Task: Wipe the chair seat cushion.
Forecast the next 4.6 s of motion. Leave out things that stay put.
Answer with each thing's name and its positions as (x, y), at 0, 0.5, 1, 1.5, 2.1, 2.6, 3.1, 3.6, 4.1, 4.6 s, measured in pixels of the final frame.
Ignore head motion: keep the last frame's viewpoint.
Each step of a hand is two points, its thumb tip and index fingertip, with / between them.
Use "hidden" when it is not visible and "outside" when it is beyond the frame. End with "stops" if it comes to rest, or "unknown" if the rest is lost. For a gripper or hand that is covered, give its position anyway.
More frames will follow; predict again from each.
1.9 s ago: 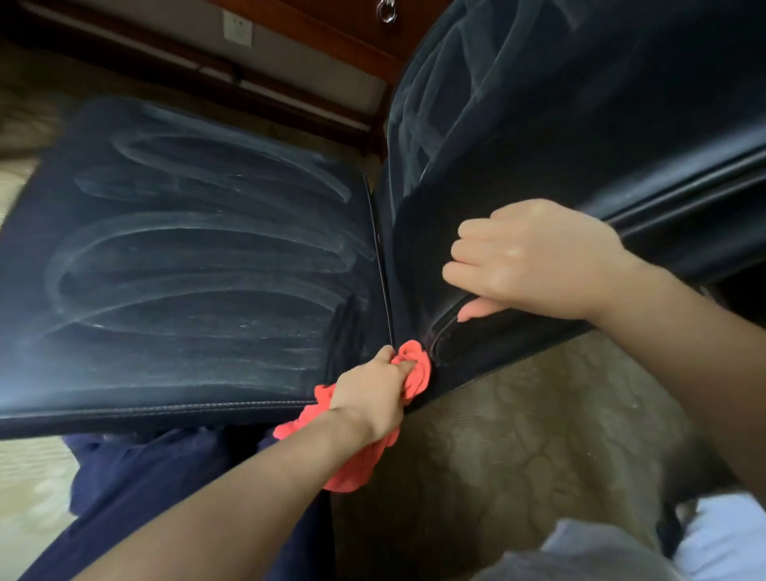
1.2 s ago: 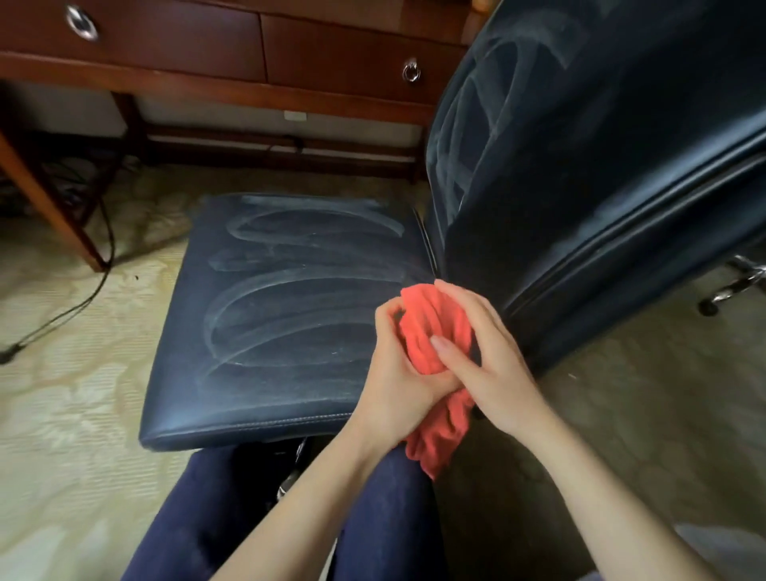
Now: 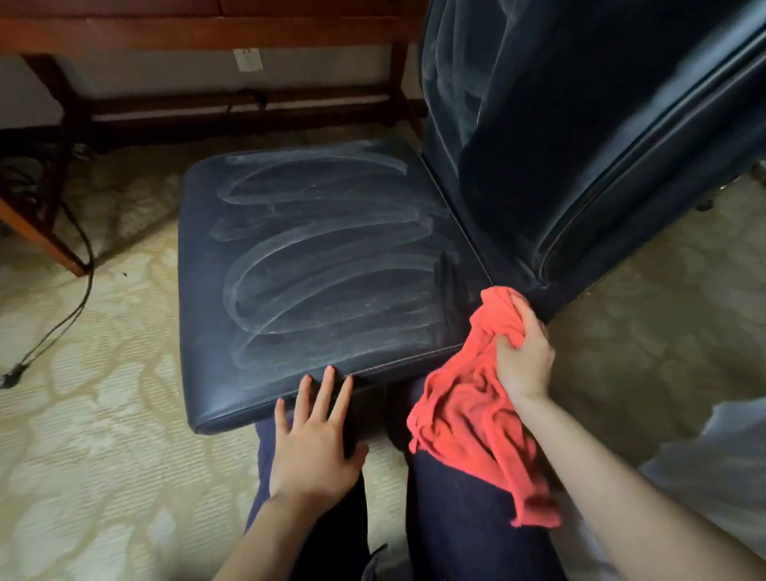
red towel: (473, 401) (444, 416) (447, 404) (466, 407) (446, 421) (474, 368) (466, 355) (449, 405) (487, 424) (489, 340)
black leather swivel chair: (425, 228) (425, 232) (430, 233) (422, 229) (415, 222) (413, 215) (413, 212) (414, 215) (412, 214) (406, 208)
left hand: (366, 449)/(346, 390) (345, 440)/(334, 371) (323, 444)/(319, 380) (257, 452)/(226, 381) (298, 476)/(277, 447) (309, 426)/(237, 366) (309, 430)/(239, 368) (311, 425)/(239, 363) (313, 428)/(239, 365) (310, 443)/(243, 383)
right hand: (506, 338)/(516, 297) (439, 360)/(450, 304) (448, 340)/(446, 303) (476, 342)/(491, 308) (425, 370)/(394, 335) (473, 311)/(461, 275) (469, 316)/(452, 286) (432, 372)/(402, 376) (456, 381)/(399, 346) (504, 268)/(506, 249)

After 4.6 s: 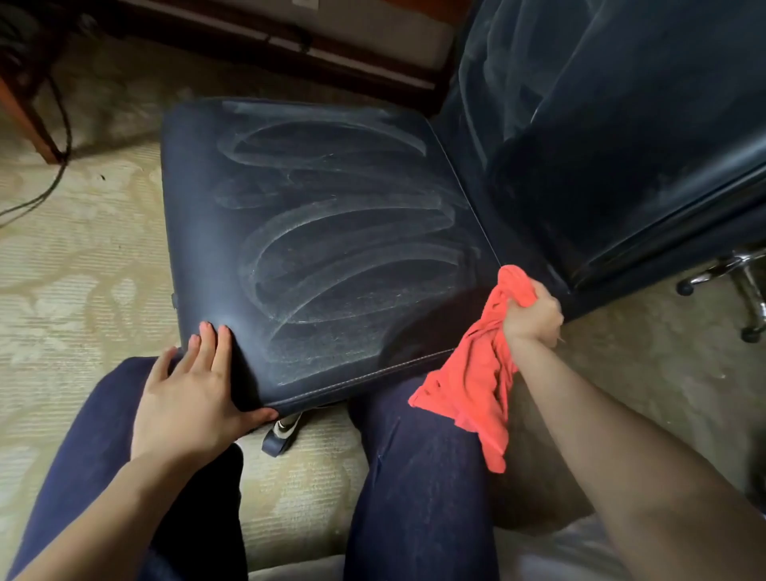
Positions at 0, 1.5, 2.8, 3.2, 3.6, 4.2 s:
red towel: (479, 365) (484, 337) (465, 325) (482, 326) (490, 357) (413, 371)
black leather swivel chair: (433, 206) (442, 206) (440, 207) (439, 208) (435, 212) (444, 221)
left hand: (273, 424)/(217, 339) (278, 413)/(216, 344) (275, 409)/(213, 337) (275, 410)/(211, 338) (276, 420)/(219, 344) (280, 411)/(223, 324)
right hand: (517, 299)/(524, 280) (497, 277)/(500, 258) (465, 264)/(453, 238) (492, 273)/(496, 254) (495, 327)/(497, 305) (437, 381)/(403, 343)

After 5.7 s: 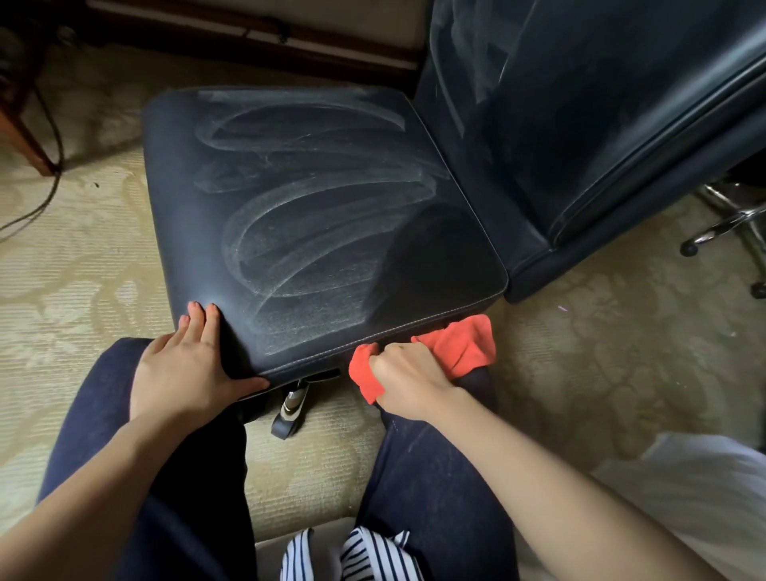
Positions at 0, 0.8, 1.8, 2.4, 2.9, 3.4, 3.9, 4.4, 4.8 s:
red towel: (437, 351) (526, 420) (414, 413) (412, 392) (427, 374) (406, 371) (420, 363) (427, 326) (405, 330)
black leather swivel chair: (421, 192) (424, 193) (410, 185) (411, 181) (404, 181) (408, 188) (407, 183) stops
left hand: (271, 383)/(212, 303) (274, 382)/(209, 303) (273, 382)/(212, 305) (273, 381)/(214, 303) (272, 377)/(210, 299) (274, 378)/(209, 299) (273, 382)/(212, 300) (266, 397)/(207, 321) (273, 382)/(212, 302)
right hand: (377, 376)/(372, 367) (504, 403)/(493, 373) (383, 353)/(366, 304) (367, 332)/(337, 293) (383, 301)/(413, 256) (354, 378)/(286, 364) (395, 286)/(343, 265) (408, 271)/(406, 222) (344, 333)/(305, 278)

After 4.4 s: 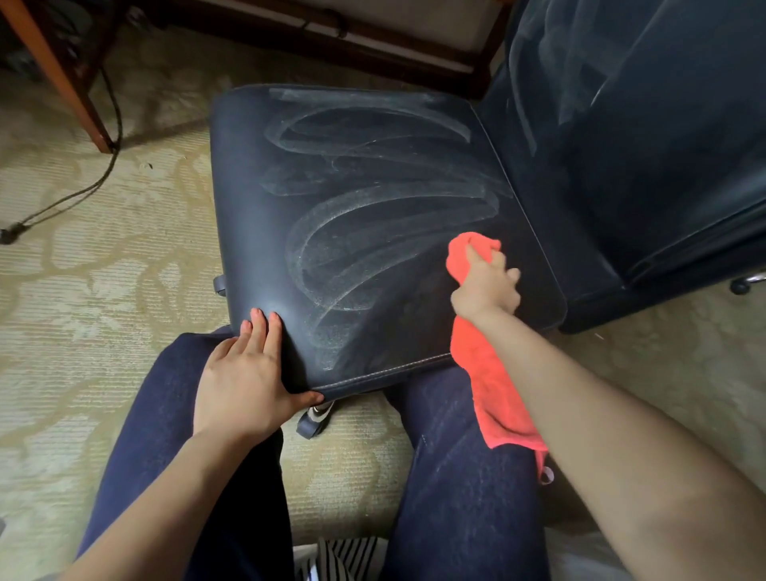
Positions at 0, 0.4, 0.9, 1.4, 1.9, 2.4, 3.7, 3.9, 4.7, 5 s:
red towel: (481, 353) (466, 359) (468, 361) (509, 324) (483, 340) (438, 383) (468, 385) (450, 406) (489, 446) (514, 461)
left hand: (317, 410)/(265, 325) (328, 397)/(274, 309) (325, 406)/(272, 320) (329, 406)/(270, 341) (330, 419)/(275, 335) (310, 412)/(288, 315) (317, 376)/(309, 304) (325, 396)/(312, 312) (336, 427)/(320, 320) (337, 425)/(313, 318)
right hand: (467, 293)/(470, 242) (401, 353)/(367, 294) (437, 293)/(391, 265) (512, 267)/(519, 225) (417, 333)/(386, 282) (349, 409)/(312, 401) (436, 429)/(372, 415) (499, 412)/(423, 407) (483, 351)/(509, 315) (437, 413)/(429, 351)

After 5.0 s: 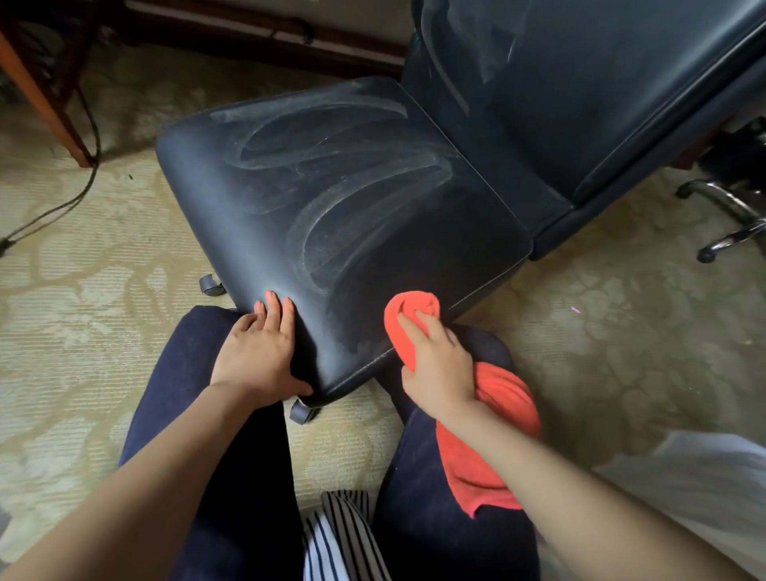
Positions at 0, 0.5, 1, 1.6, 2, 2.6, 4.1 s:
red towel: (479, 401) (472, 425) (472, 420) (463, 407) (458, 409) (469, 386) (436, 344)
left hand: (317, 385)/(288, 289) (312, 383)/(291, 304) (294, 413)/(277, 334) (310, 385)/(293, 307) (310, 387)/(301, 309) (309, 373)/(324, 314) (325, 359)/(338, 327)
right hand: (408, 368)/(397, 312) (436, 345)/(446, 294) (431, 359)/(447, 341) (393, 416)/(378, 388) (428, 357)/(405, 295) (420, 357)/(401, 304) (387, 380)/(346, 371)

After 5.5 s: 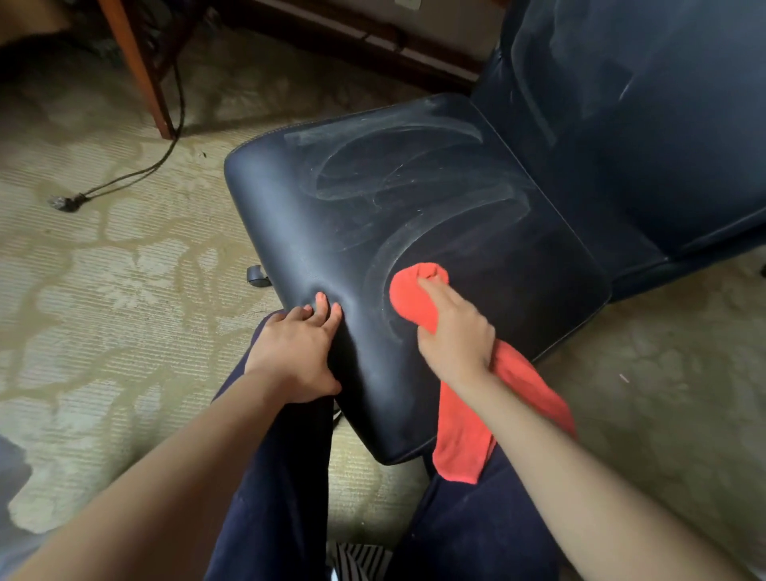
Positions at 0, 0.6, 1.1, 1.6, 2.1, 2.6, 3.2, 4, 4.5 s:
red towel: (473, 389) (465, 389) (493, 344) (489, 360) (453, 416) (451, 342) (469, 370) (441, 376) (478, 335)
left hand: (342, 384)/(344, 296) (340, 381)/(342, 294) (344, 375)/(344, 293) (339, 371)/(342, 294) (335, 372)/(339, 296) (336, 363)/(339, 292) (334, 359)/(339, 294) (324, 354)/(339, 291) (313, 349)/(324, 282)
right hand: (427, 323)/(420, 270) (396, 420)/(360, 414) (491, 279)/(475, 242) (412, 340)/(387, 296) (397, 483)/(372, 486) (436, 286)/(424, 242) (399, 378)/(350, 350) (414, 325)/(371, 303) (487, 271)/(477, 227)

